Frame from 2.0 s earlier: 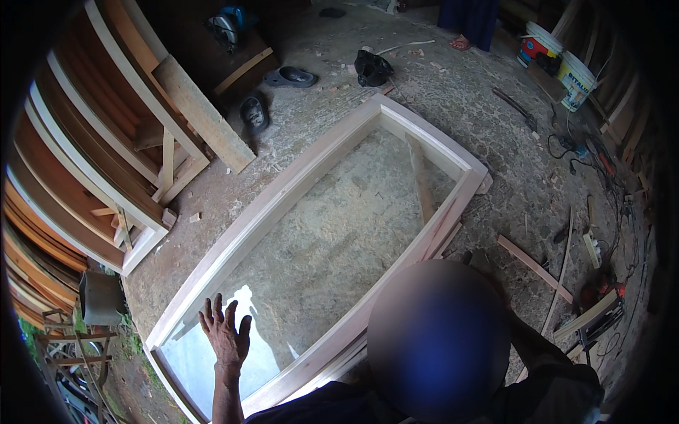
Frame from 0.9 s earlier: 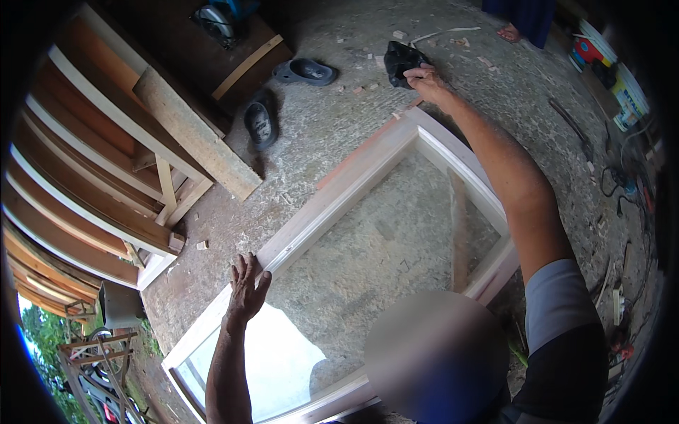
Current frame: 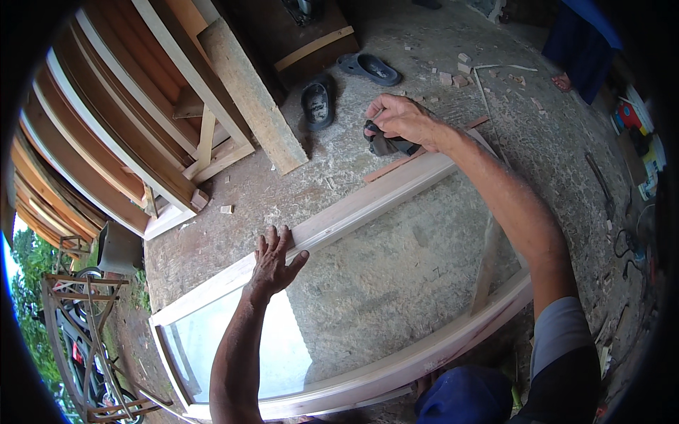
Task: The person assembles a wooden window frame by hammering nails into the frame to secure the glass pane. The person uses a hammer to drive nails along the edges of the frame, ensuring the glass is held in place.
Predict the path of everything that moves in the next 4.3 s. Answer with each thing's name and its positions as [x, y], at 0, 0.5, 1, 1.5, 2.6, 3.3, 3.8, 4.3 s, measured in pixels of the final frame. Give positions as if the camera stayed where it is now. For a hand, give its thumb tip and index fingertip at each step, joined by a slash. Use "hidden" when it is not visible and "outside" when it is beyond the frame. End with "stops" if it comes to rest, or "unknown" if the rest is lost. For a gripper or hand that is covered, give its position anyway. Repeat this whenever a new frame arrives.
black plastic bag: [387, 139] [389, 136] [387, 146] [389, 153] [400, 139] stops
left hand: [307, 255]/[285, 228] [289, 264]/[267, 235] [267, 292]/[243, 260] [263, 320]/[242, 286] [248, 381]/[246, 376] [203, 358]/[204, 362] [162, 387]/[164, 385] [149, 368]/[152, 370]
right hand: [375, 123]/[366, 119] [357, 146]/[358, 139] [336, 171]/[344, 151] [370, 177]/[371, 165] [437, 380]/[433, 368] [497, 394]/[501, 386] [405, 417]/[412, 408] outside

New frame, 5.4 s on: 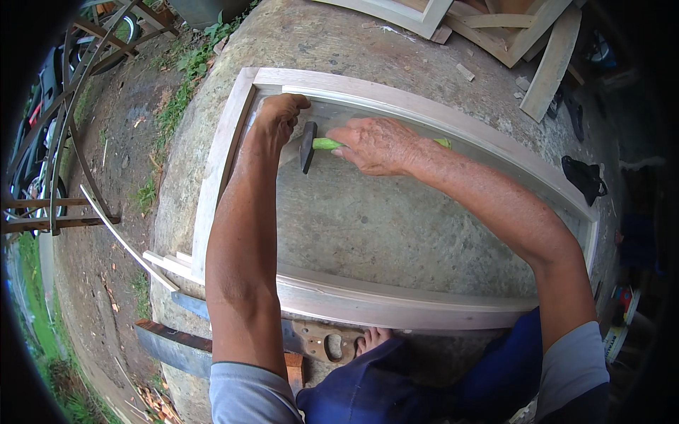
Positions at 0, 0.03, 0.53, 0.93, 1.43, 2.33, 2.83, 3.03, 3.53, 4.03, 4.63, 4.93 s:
hammer with green handle: [339, 144] [339, 143] [335, 133] [335, 119] [332, 119] [332, 135] [336, 129] [331, 127] [329, 127] [330, 124] [319, 70] [312, 80]
left hand: [311, 101]/[302, 101] [311, 101]/[302, 100] [311, 97]/[307, 98] [311, 94]/[306, 95] [308, 96]/[304, 98] [296, 98]/[282, 66] [306, 99]/[289, 69] [306, 98]/[288, 67] [305, 97]/[287, 66] [295, 96]/[288, 69] [284, 86]/[277, 62] [282, 90]/[275, 65]
right hand: [342, 154]/[341, 142] [339, 153]/[339, 141] [337, 142]/[334, 132] [339, 130]/[337, 122] [335, 133]/[334, 124] [336, 145]/[337, 135] [337, 137]/[337, 129] [334, 132]/[332, 124] [331, 132]/[331, 122] [330, 133]/[335, 126] [319, 74]/[326, 78] [314, 84]/[324, 87]

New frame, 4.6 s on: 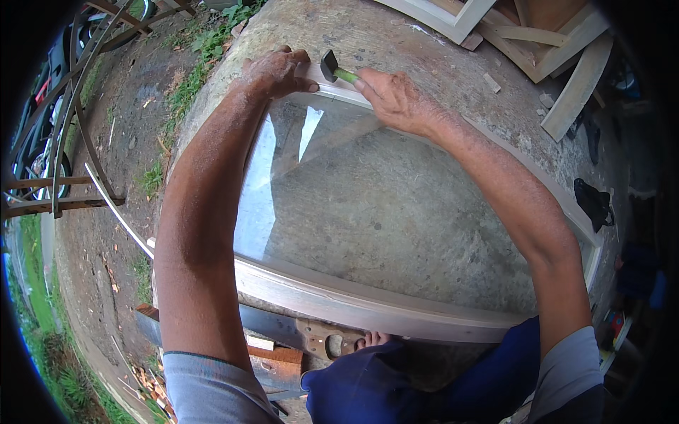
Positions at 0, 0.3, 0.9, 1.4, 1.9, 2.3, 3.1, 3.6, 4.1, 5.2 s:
hammer with green handle: [356, 81] [347, 89] [353, 143] [357, 137] [353, 146] [356, 126] [353, 162] [483, 378] hidden hidden
hand saw with wooden handle: [272, 325] [272, 325] [272, 325] [272, 325] [272, 325] [272, 325] [272, 325] [272, 325] [256, 335] outside
left hand: [313, 89]/[306, 60] [310, 93]/[304, 64] [314, 89]/[306, 59] [317, 88]/[308, 58] [318, 92]/[309, 62] [315, 89]/[308, 59] [318, 93]/[309, 59] [279, 180]/[271, 151] outside/[324, 420] outside
right hand: [358, 86]/[363, 89] [350, 95]/[358, 98] [358, 151]/[346, 129] [362, 141]/[349, 123] [358, 147]/[347, 128] [362, 146]/[351, 124] [358, 177]/[347, 151] [482, 384]/[475, 363] outside outside

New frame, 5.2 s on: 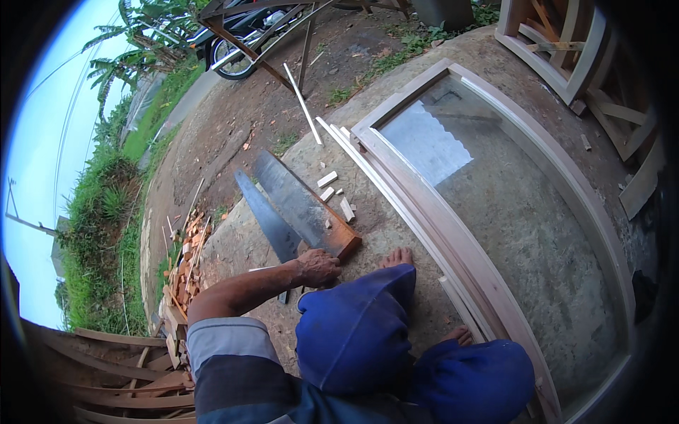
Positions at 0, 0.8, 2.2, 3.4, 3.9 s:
hand saw with wooden handle: [278, 228] [300, 255] [287, 196] hidden hidden
short wooden beading strip: hidden hidden [487, 131] [404, 78] [412, 75]
left hand: [332, 280]/[331, 275] [412, 243]/[404, 240] [480, 131]/[474, 113] [413, 71]/[408, 69] [417, 74]/[412, 71]
right hand: [459, 354]/[462, 338] [497, 365]/[501, 354] [500, 208]/[503, 206] [392, 137]/[392, 124] [399, 131]/[400, 117]

